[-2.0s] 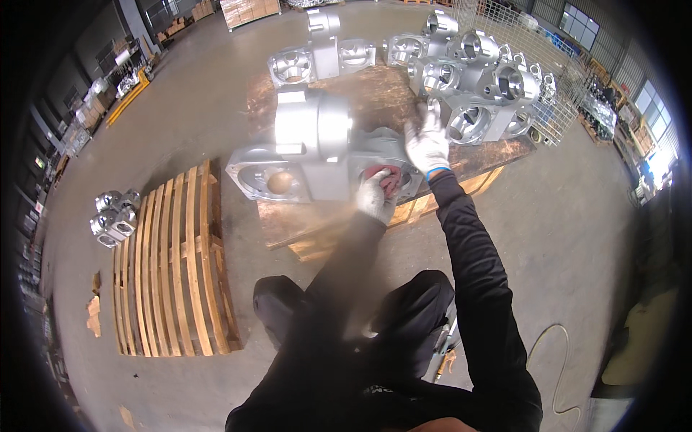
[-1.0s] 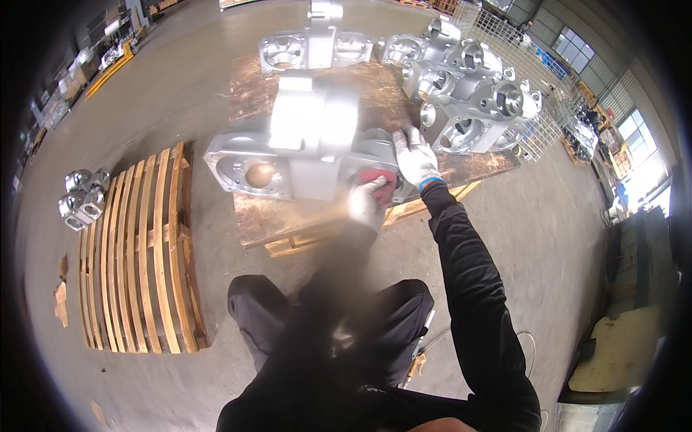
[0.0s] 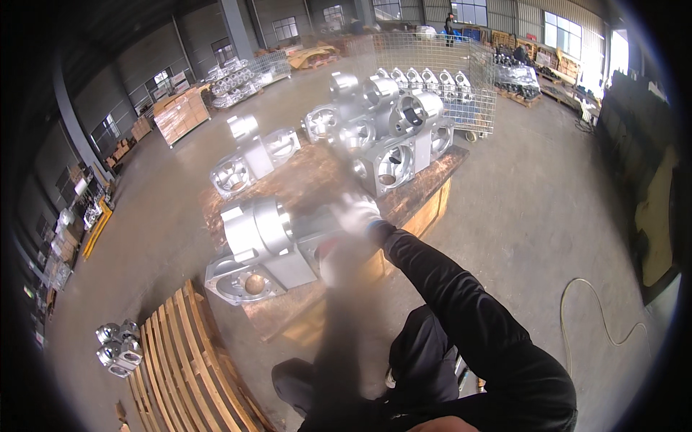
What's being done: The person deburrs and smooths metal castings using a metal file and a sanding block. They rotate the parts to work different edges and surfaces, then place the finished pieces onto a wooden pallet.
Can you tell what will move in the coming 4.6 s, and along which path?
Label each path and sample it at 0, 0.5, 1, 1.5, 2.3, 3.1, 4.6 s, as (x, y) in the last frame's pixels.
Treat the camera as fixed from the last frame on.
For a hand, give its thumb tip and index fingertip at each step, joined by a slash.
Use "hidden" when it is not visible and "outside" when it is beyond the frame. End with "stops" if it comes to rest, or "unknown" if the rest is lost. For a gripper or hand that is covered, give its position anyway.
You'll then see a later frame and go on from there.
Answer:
maroon sanding pad: (327, 251) (365, 244) (399, 237) (369, 244) (339, 299) (349, 280) (347, 264)
left hand: (334, 246)/(335, 247) (338, 267)/(338, 259) (305, 275)/(264, 265) (237, 202)/(222, 194) (209, 199)/(205, 201) (209, 197)/(207, 196) (208, 194)/(205, 195)
right hand: (334, 209)/(340, 193) (371, 248)/(378, 234) (392, 247)/(399, 241) (368, 248)/(363, 237) (346, 303)/(339, 295) (365, 289)/(350, 286) (346, 287)/(348, 269)

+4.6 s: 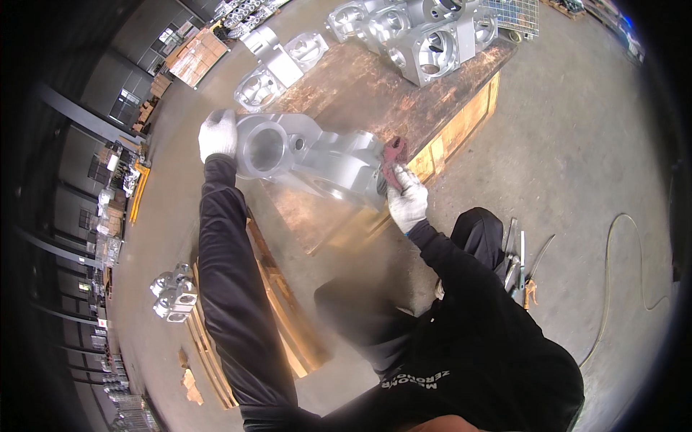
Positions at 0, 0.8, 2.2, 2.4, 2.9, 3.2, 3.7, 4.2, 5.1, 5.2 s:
silver metal casting: (308, 157) (306, 148) (297, 175) (299, 178) (293, 181) (291, 181) (287, 179) (263, 170) (294, 165) (282, 164)
maroon sanding pad: (394, 160) (271, 155) (382, 160) (359, 177) (383, 199) (343, 120) (312, 106) (401, 94) hidden hidden
left hand: (228, 110)/(226, 112) (235, 106)/(230, 111) (231, 118)/(227, 120) (228, 125)/(227, 126) (221, 130)/(223, 131) (220, 133)/(223, 134) (220, 136)/(223, 135) (247, 126)/(237, 124) (239, 328)/(240, 322) (254, 382)/(256, 381)
right hand: (394, 186)/(395, 166) (286, 173)/(278, 162) (387, 156)/(380, 150) (383, 197)/(367, 180) (391, 204)/(384, 202) (355, 126)/(353, 111) (323, 115)/(321, 111) (411, 107)/(417, 90) (318, 123)/(318, 155) (288, 120)/(311, 139)

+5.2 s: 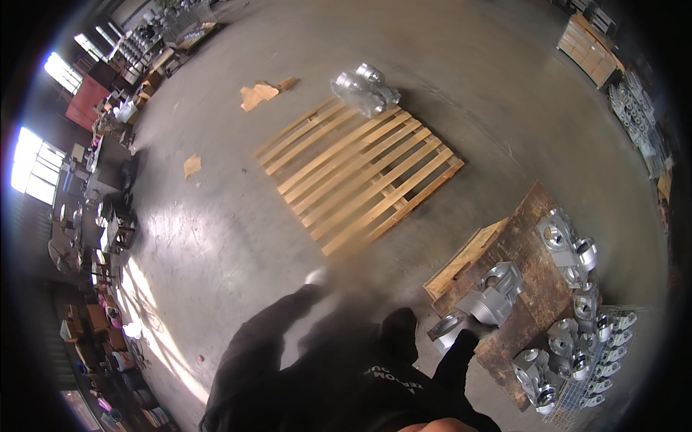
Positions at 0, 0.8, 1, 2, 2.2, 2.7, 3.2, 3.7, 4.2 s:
silver metal casting: (483, 303) (459, 299) (440, 289) (336, 122) (330, 107) (330, 107) (334, 103) (327, 99) (327, 99)
left hand: (335, 280)/(333, 274) (290, 203)/(290, 204) (312, 168)/(314, 167) (337, 100)/(336, 109) (330, 91)/(328, 99) (329, 90)/(329, 96) (331, 80)/(329, 79) (370, 74)/(366, 79) (364, 80)/(361, 81)
right hand: (504, 318)/(495, 311) (486, 309)/(480, 313) (469, 293)/(463, 296) (342, 120)/(344, 121) (331, 105)/(332, 104) (328, 103)/(331, 102) (353, 97)/(360, 100) (362, 84)/(363, 89) (371, 77)/(367, 82)

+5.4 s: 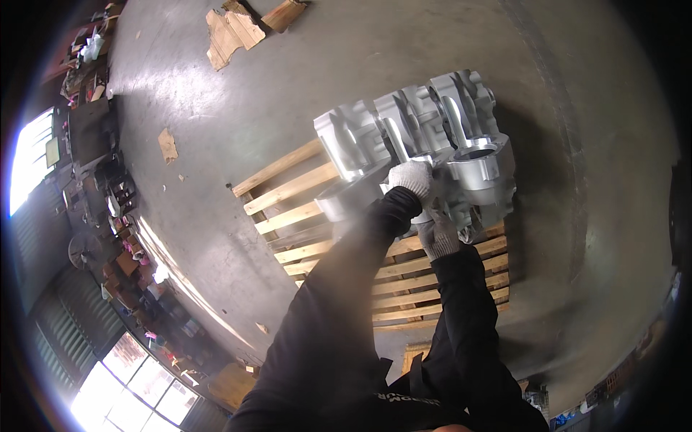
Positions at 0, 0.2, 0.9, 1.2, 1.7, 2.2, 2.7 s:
silver metal casting: (355, 167) (355, 167) (359, 176) (361, 180) (371, 179) stops
silver metal casting: (416, 151) (416, 154) (416, 170) stops
left hand: (433, 182)/(425, 179) (438, 172)/(422, 178) (375, 199)/(363, 199) (375, 205)/(359, 204) (362, 204)/(351, 186) (239, 295)/(236, 289) (285, 321)/(280, 316)
right hand: (422, 217)/(423, 204) (417, 217)/(423, 200) (351, 229)/(352, 210) (352, 235)/(352, 221) (385, 243)/(387, 229) (401, 407)/(414, 398) (353, 418)/(358, 413)

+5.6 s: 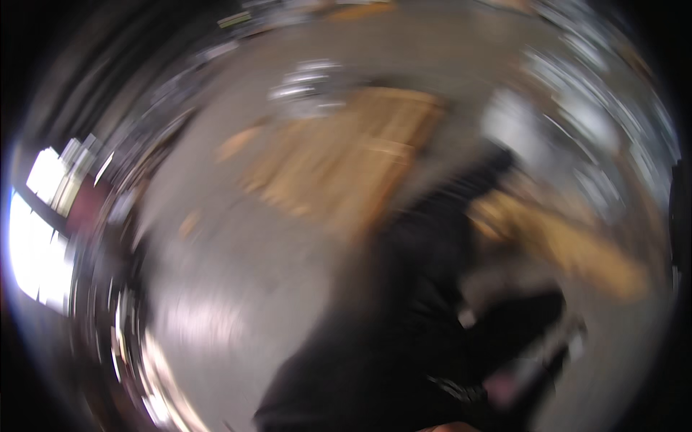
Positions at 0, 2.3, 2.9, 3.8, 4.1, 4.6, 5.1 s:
flat metal file: hidden hidden (603, 196) (583, 182) (588, 186) (600, 186) (613, 183)
right hand: (578, 318)/(577, 317) (488, 382)/(482, 390) (589, 230)/(605, 221) (563, 212)/(587, 192) (574, 212)/(596, 192) (577, 213)/(598, 198) (587, 210)/(608, 199)

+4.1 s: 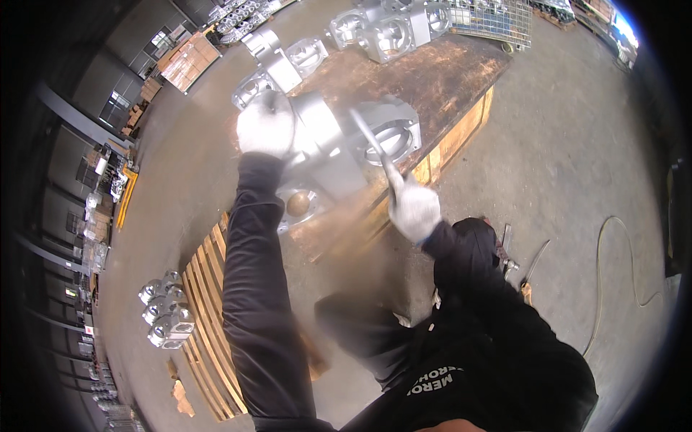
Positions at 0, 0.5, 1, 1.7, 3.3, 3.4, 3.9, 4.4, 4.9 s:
silver metal casting: (328, 154) (328, 156) (330, 156) (342, 154) (339, 151) stops
flat metal file: (377, 149) (385, 130) (390, 114) (414, 134) (406, 113) (402, 110) (405, 112) (394, 104) (399, 99)
left hand: (281, 93)/(276, 96) (277, 97)/(271, 98) (273, 98)/(272, 99) (352, 125)/(335, 128) (259, 110)/(262, 111) (259, 110)/(262, 111) (254, 117)/(259, 116) (260, 114)/(265, 114) (278, 149)/(272, 136)
right hand: (392, 180)/(388, 142) (397, 174)/(395, 140) (399, 164)/(402, 131) (416, 160)/(417, 130) (428, 133)/(414, 121) (427, 133)/(413, 120) (420, 129)/(410, 113) (417, 134)/(409, 115) (417, 106)/(401, 90)

